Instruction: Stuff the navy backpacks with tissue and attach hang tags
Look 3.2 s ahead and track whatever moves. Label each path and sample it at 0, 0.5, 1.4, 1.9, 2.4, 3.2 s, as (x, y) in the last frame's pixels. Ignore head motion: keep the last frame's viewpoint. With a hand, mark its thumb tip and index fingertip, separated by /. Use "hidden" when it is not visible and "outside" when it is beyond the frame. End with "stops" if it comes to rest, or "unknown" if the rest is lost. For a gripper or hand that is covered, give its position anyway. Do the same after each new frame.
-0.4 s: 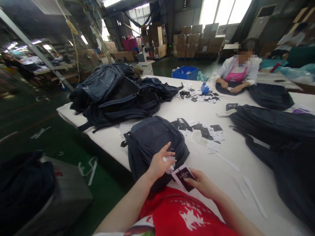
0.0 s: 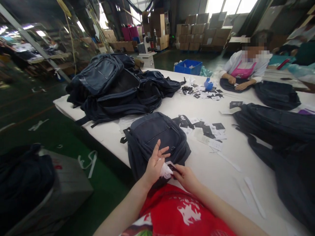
black and white hang tag set: (173, 172) (167, 171) (168, 173) (168, 175) (180, 170) (186, 164)
crumpled white tissue: (166, 170) (165, 164) (169, 168) (170, 170) (169, 168) (184, 177)
left hand: (165, 155)/(158, 140) (171, 152)/(163, 139) (184, 172)/(183, 164) (179, 172)/(179, 166) (183, 165)/(181, 161) (187, 169)/(181, 153)
right hand: (173, 171)/(171, 175) (173, 173)/(170, 173) (180, 167)/(178, 163) (200, 164)/(201, 174) (191, 185)/(186, 168) (194, 166)/(190, 164)

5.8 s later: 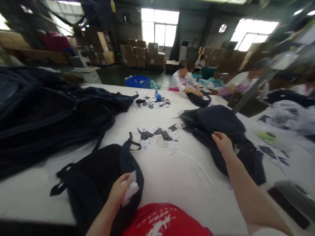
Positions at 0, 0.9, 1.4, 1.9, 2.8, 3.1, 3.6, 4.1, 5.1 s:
navy backpack: (102, 184) (102, 184) (104, 191) (108, 186) (101, 179) (125, 185) (129, 188) (133, 145) (130, 163)
crumpled white tissue: (130, 189) (167, 180) (178, 205) hidden hidden (179, 181) (149, 145) (154, 124) hidden
left hand: (135, 177)/(133, 176) (145, 216)/(146, 215) outside (114, 227)/(113, 222) (54, 146)/(56, 162) (106, 156)/(110, 162) (119, 158)/(115, 158) (61, 176)/(74, 165) (141, 159)/(141, 168)
right hand: (212, 135)/(213, 134) (168, 161)/(170, 166) (173, 207)/(175, 211) (173, 196)/(177, 200) unknown

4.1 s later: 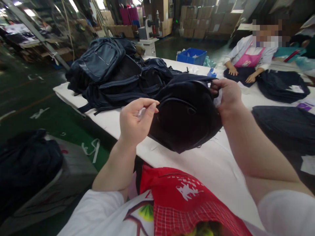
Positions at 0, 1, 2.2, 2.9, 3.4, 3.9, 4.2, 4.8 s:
navy backpack: (185, 113) (174, 128) (171, 132) stops
black and white hang tag set: hidden (215, 131) (212, 143) (188, 156) (186, 151) (183, 144) (189, 151) (194, 162)
crumpled white tissue: (218, 97) hidden (251, 164) (205, 172) (205, 162) (201, 159) (215, 167) (214, 166)
left hand: (156, 106)/(159, 104) (189, 127)/(185, 135) (208, 139)/(203, 137) (189, 147)/(186, 154) (182, 147)/(180, 149) (179, 141)/(173, 143) (182, 152)/(178, 148) (194, 154)/(197, 158)
right hand: (215, 82)/(215, 87) (214, 134)/(214, 135) (251, 162)/(234, 163) (199, 168)/(192, 164) (197, 152)/(199, 165) (193, 155)/(195, 161) (210, 145)/(205, 150) (206, 148)/(206, 152)

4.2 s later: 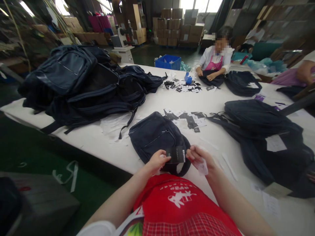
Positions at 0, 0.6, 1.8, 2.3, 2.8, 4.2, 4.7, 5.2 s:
black and white hang tag set: (176, 155) (182, 165) (165, 171) (168, 174) (169, 170) (191, 162) (195, 158) (200, 168)
crumpled white tissue: (202, 167) (201, 165) hidden hidden (207, 179) (199, 161) (205, 161) (212, 171)
left hand: (171, 157)/(166, 154) (182, 157)/(185, 160) (179, 157)/(177, 162) (180, 160)/(182, 161) (185, 162)/(179, 165) (192, 156)/(187, 155) (193, 156)/(189, 154) (196, 160)/(191, 157)

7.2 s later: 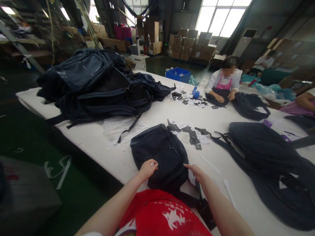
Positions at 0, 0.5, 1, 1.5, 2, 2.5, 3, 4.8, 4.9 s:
navy backpack: (160, 157) (168, 158) (170, 158) (169, 158) (172, 167) (177, 167) (178, 167) (177, 188) (174, 185)
crumpled white tissue: (192, 176) (204, 157) (209, 153) (191, 148) (187, 165) (222, 157) (222, 176) hidden hidden
left hand: (157, 164)/(158, 165) (132, 138)/(129, 122) (162, 158)/(162, 149) (175, 150)/(171, 151) (182, 155)/(177, 161) (184, 160)/(176, 166) (195, 153)/(194, 155) (180, 164)/(180, 170) (176, 162)/(177, 168)
right hand: (182, 161)/(183, 165) (196, 160)/(192, 154) (209, 155)/(204, 149) (185, 146)/(185, 145) (182, 164)/(181, 166) (217, 155)/(219, 159) (216, 161)/(217, 166) unknown

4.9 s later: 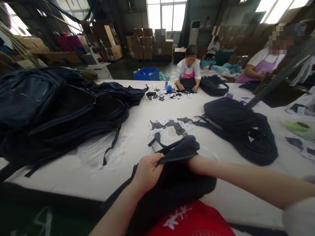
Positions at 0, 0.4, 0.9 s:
navy backpack: (166, 184) (171, 181) (152, 183)
crumpled white tissue: hidden (208, 159) (186, 160)
left hand: (164, 161)/(166, 166) (157, 165)/(158, 171) (126, 177)/(127, 176)

